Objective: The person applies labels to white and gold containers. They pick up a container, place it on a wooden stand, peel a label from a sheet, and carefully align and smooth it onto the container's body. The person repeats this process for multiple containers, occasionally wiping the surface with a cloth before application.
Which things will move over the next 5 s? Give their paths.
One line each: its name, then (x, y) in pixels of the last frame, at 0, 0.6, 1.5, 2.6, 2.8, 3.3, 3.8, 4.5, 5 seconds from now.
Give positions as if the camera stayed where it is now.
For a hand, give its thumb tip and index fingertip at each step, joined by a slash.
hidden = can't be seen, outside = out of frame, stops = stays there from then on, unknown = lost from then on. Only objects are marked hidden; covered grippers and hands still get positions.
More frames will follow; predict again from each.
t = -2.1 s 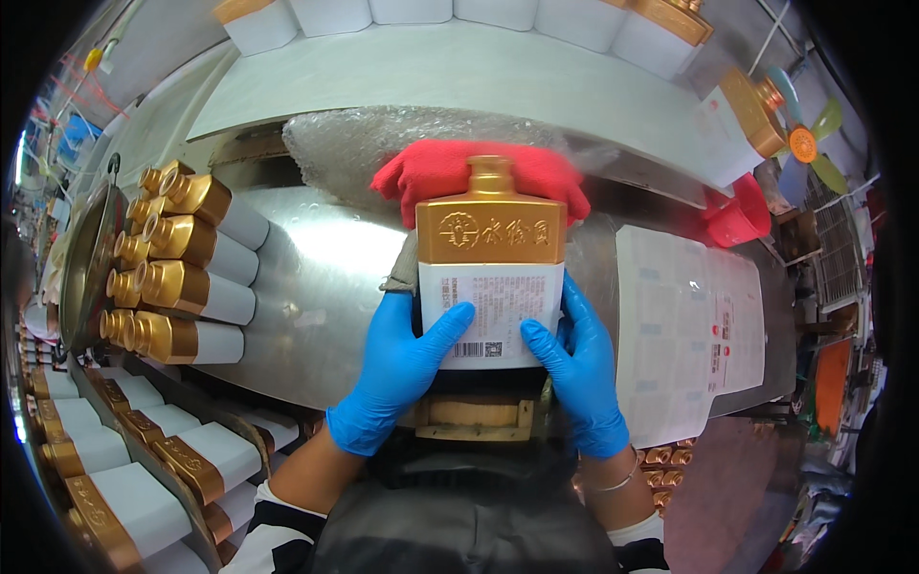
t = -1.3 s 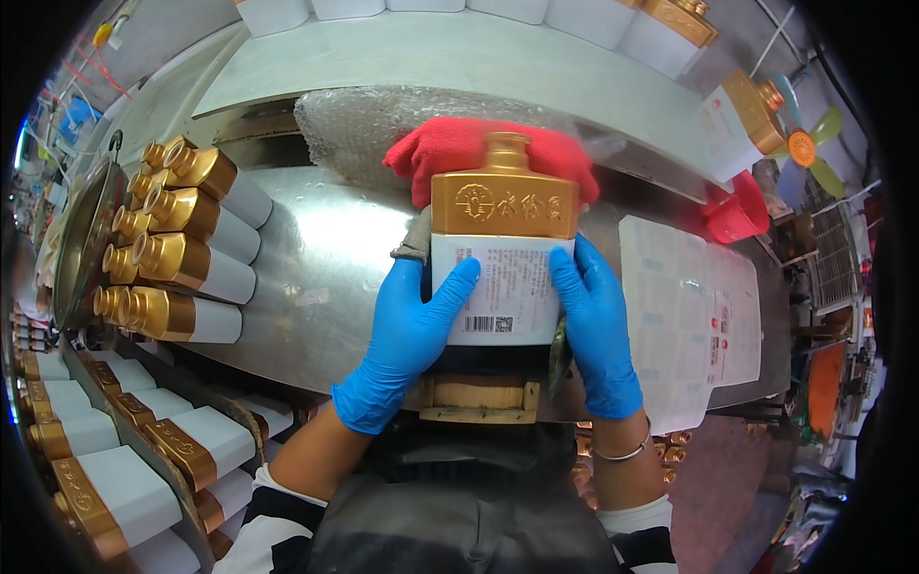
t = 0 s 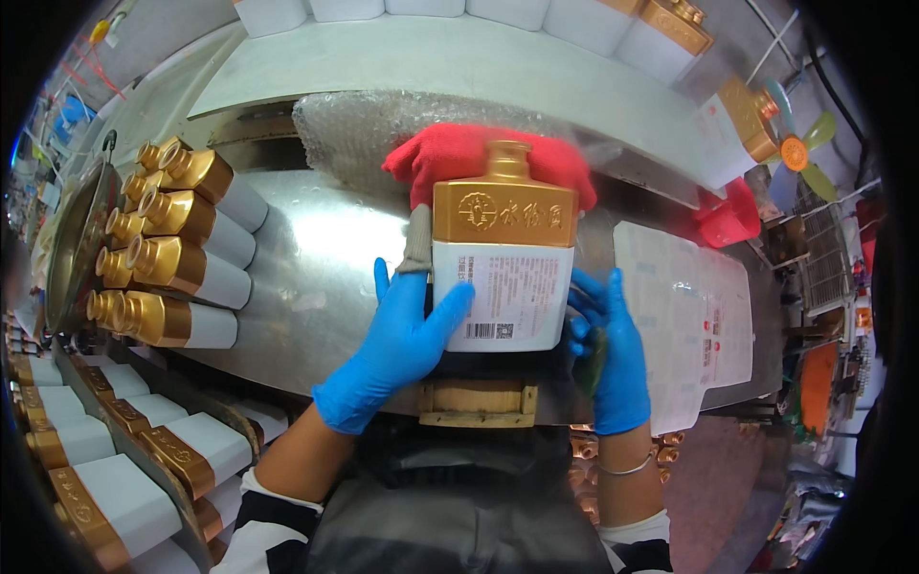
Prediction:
white and gold bottle: (503, 255) (513, 257) (504, 263) (443, 267) (432, 269) (421, 265) (443, 268) (497, 251) (492, 255)
dark green scraper: (592, 359) (659, 253) (624, 185) (645, 378) (676, 429) (635, 468) (652, 474) (520, 399) (567, 386)
clear label with red logo: (711, 349) (711, 349) (711, 349) (711, 349) (708, 352) (660, 398) (675, 425) (491, 300) (491, 292)
left hand: (467, 303)/(439, 242) (482, 359)/(458, 275) (481, 343)/(456, 266) (433, 342)/(398, 298) (424, 350)/(379, 283) (421, 354)/(384, 293) (434, 352)/(391, 282) (470, 310)/(417, 223) (463, 292)/(423, 222)
right hand: (601, 284)/(584, 273) (641, 253)/(649, 266) (631, 195)/(631, 169) (657, 322)/(656, 300) (701, 391)/(710, 364) (666, 437)/(678, 423) (678, 441)/(675, 441) (510, 328)/(512, 294) (550, 305)/(576, 310)

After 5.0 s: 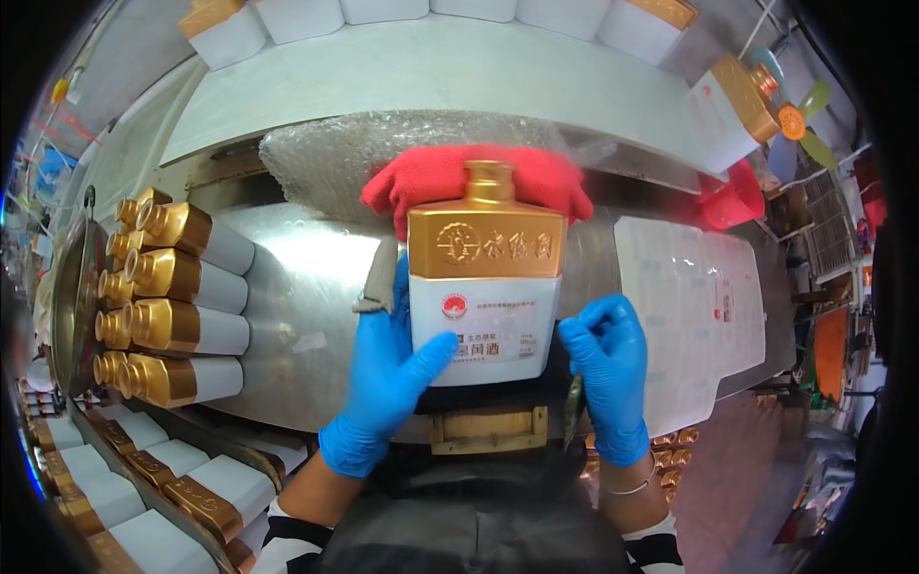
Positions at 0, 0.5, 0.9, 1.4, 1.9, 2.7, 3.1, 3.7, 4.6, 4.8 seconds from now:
dark green scraper: (574, 406) (548, 417) (546, 400) (553, 402) (550, 400) (546, 408) (553, 381) (574, 319) (572, 312) (571, 310)
left hand: (457, 329)/(408, 255) (463, 338)/(401, 253) (466, 327)/(418, 258) (451, 325)/(407, 252) (453, 329)/(408, 252) (460, 319)/(396, 246) (429, 309)/(391, 249) (453, 350)/(416, 289) (452, 352)/(424, 299) (448, 351)/(423, 296)
right hand: (551, 325)/(578, 327) (515, 342)/(563, 348) (516, 326)/(558, 337) (517, 330)/(555, 336) (515, 326)/(554, 336) (512, 340)/(553, 334) (568, 293)/(562, 319) (586, 318)/(592, 307) unknown

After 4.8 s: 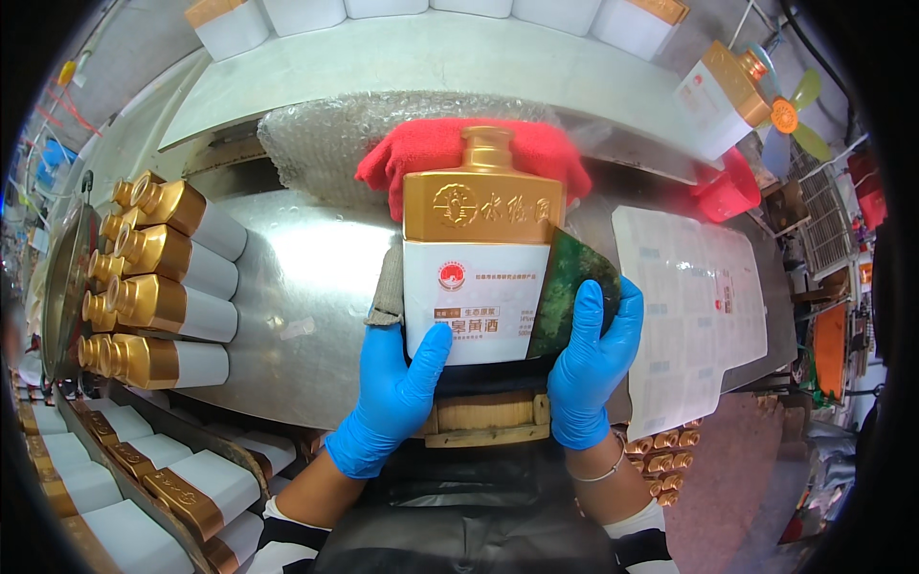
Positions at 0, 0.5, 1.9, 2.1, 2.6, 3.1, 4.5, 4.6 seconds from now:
dark green scraper: (573, 290) (576, 291) (554, 396) (618, 308) (611, 288) (519, 351) (756, 320) (755, 317)
left hand: (444, 332)/(418, 277) (446, 330)/(419, 281) (453, 320)/(421, 267) (450, 328)/(409, 260) (446, 364)/(378, 247) (442, 376)/(422, 272) (301, 170)/(291, 110) (306, 169)/(296, 109)
right hand: (585, 284)/(597, 273) (606, 284)/(599, 271) (534, 308)/(555, 313) (638, 271)/(609, 278) (589, 301)/(603, 302) (554, 361)/(530, 358) (766, 272)/(767, 277) (765, 268)/(766, 272)

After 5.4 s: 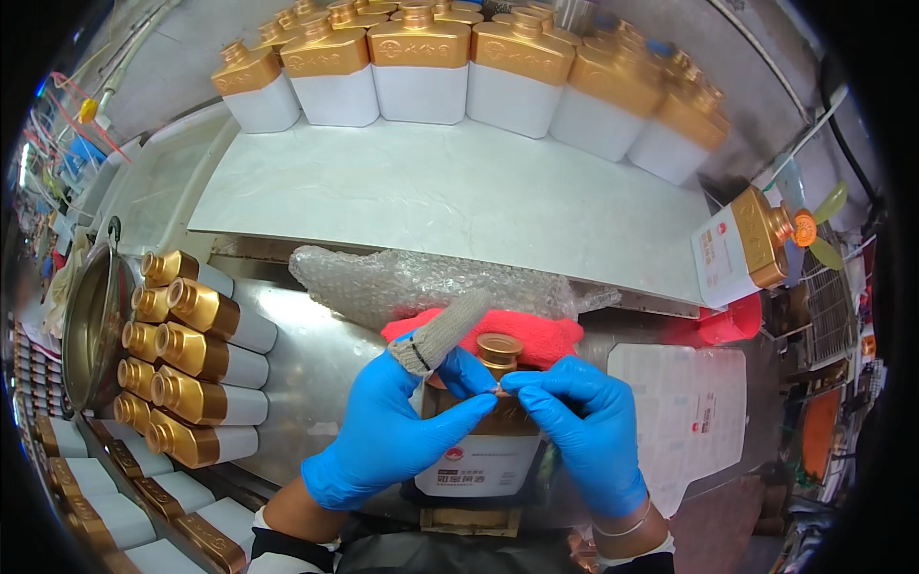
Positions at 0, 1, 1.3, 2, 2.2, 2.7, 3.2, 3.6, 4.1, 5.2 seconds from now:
white and gold bottle: (481, 428) (481, 428) (481, 428) (481, 428) (481, 428) (481, 428) (481, 428) (481, 428) (481, 428) (497, 451)
dark green scraper: hidden (539, 451) (539, 447) (561, 433) (586, 414) (577, 402) (576, 399) (581, 386) (591, 384) (623, 449)
tiny neck decal: (500, 389) (499, 375) (498, 371) (500, 369) (499, 368) (499, 368) (499, 368) (499, 368) hidden hidden
left hand: (487, 403)/(478, 320) (461, 376)/(465, 300) (460, 370)/(465, 294) (476, 363)/(465, 353) (472, 358)/(464, 324) (479, 382)/(488, 319) (475, 381)/(486, 300) (475, 366)/(493, 317) (483, 432)/(488, 364) (453, 477)/(414, 453)
right hand: (521, 396)/(517, 371) (520, 383)/(527, 379) (521, 378)/(527, 374) (542, 360)/(550, 347) (546, 368)/(544, 331) (516, 375)/(514, 341) (517, 371)/(514, 339) (524, 366)/(511, 335) (526, 347)/(502, 335) (548, 423)/(543, 398)

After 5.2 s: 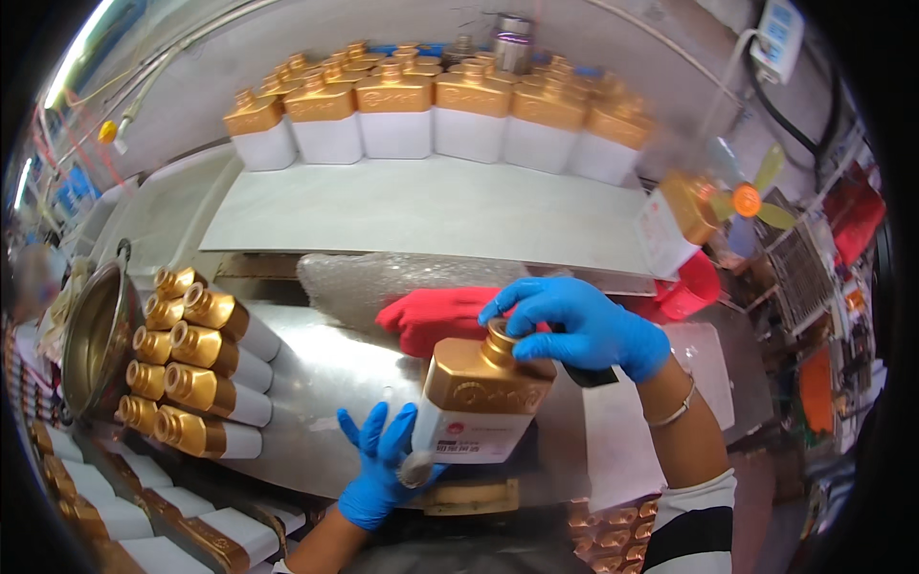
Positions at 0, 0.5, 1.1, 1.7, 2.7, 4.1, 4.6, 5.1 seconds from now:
white and gold bottle: (482, 402) (677, 570) outside outside hidden hidden hidden hidden
white and gold bottle: (208, 435) (208, 435) (208, 435) (208, 435) (208, 435) (413, 478) (475, 369) (458, 376)
dark green scraper: (589, 373) outside outside outside hidden hidden hidden (655, 492)
left hand: (451, 458)/(411, 419) (520, 424)/(520, 383) (668, 454)/(710, 418) (644, 431)/(652, 406) (392, 358)/(390, 337) (342, 418)/(316, 367) (476, 384)/(432, 344) (456, 405)/(422, 372)
right hand: (518, 358)/(511, 342) outside outside outside (691, 472)/(683, 479) (612, 508)/(622, 477) (609, 505)/(612, 479) (642, 482)/(647, 460)

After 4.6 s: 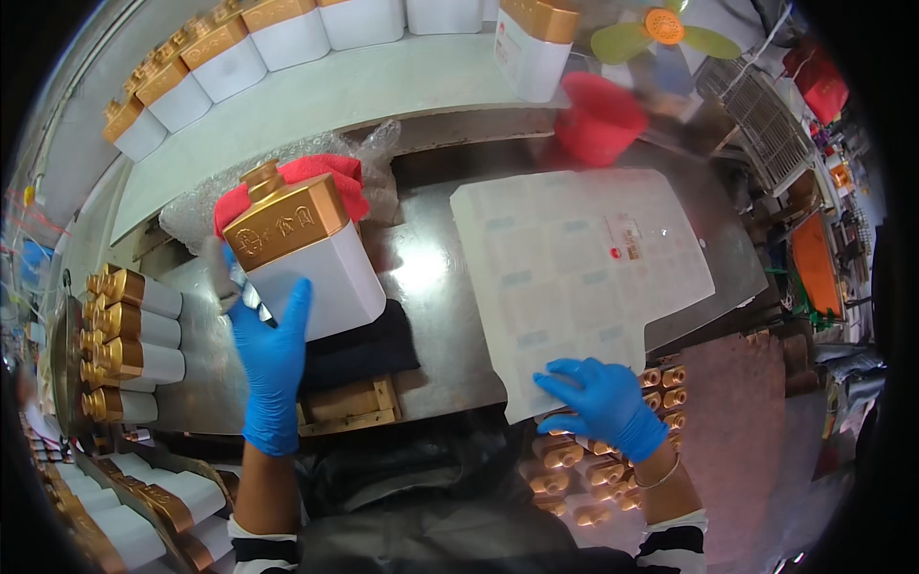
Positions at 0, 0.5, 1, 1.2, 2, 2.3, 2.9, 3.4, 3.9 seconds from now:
white and gold bottle: (304, 258) (309, 273) (294, 274) (298, 278) (309, 280) (303, 282) (293, 272) stops
dark green scraper: hidden (603, 393) (677, 364) (705, 350) (770, 312) (769, 311) (609, 429) (597, 437) (745, 331)
translucent cover sheet: (574, 276) (578, 268) (571, 274) (571, 275) (679, 226) (671, 235) (567, 269) (574, 268) (687, 251)
left hand: (291, 272)/(235, 240) (293, 303)/(266, 277) (276, 305)/(250, 283) (275, 312)/(249, 287) (283, 314)/(258, 285) (275, 314)/(255, 289) (468, 430)/(464, 354) (524, 401)/(514, 329) (518, 404)/(520, 342)
right hand: (547, 413)/(543, 376) (582, 378)/(582, 347) (507, 409)/(536, 407) (499, 412)/(534, 396) (771, 258)/(777, 261) (757, 254)/(759, 266) (562, 396)/(561, 388) (550, 406)/(569, 397) (754, 289)/(768, 292)

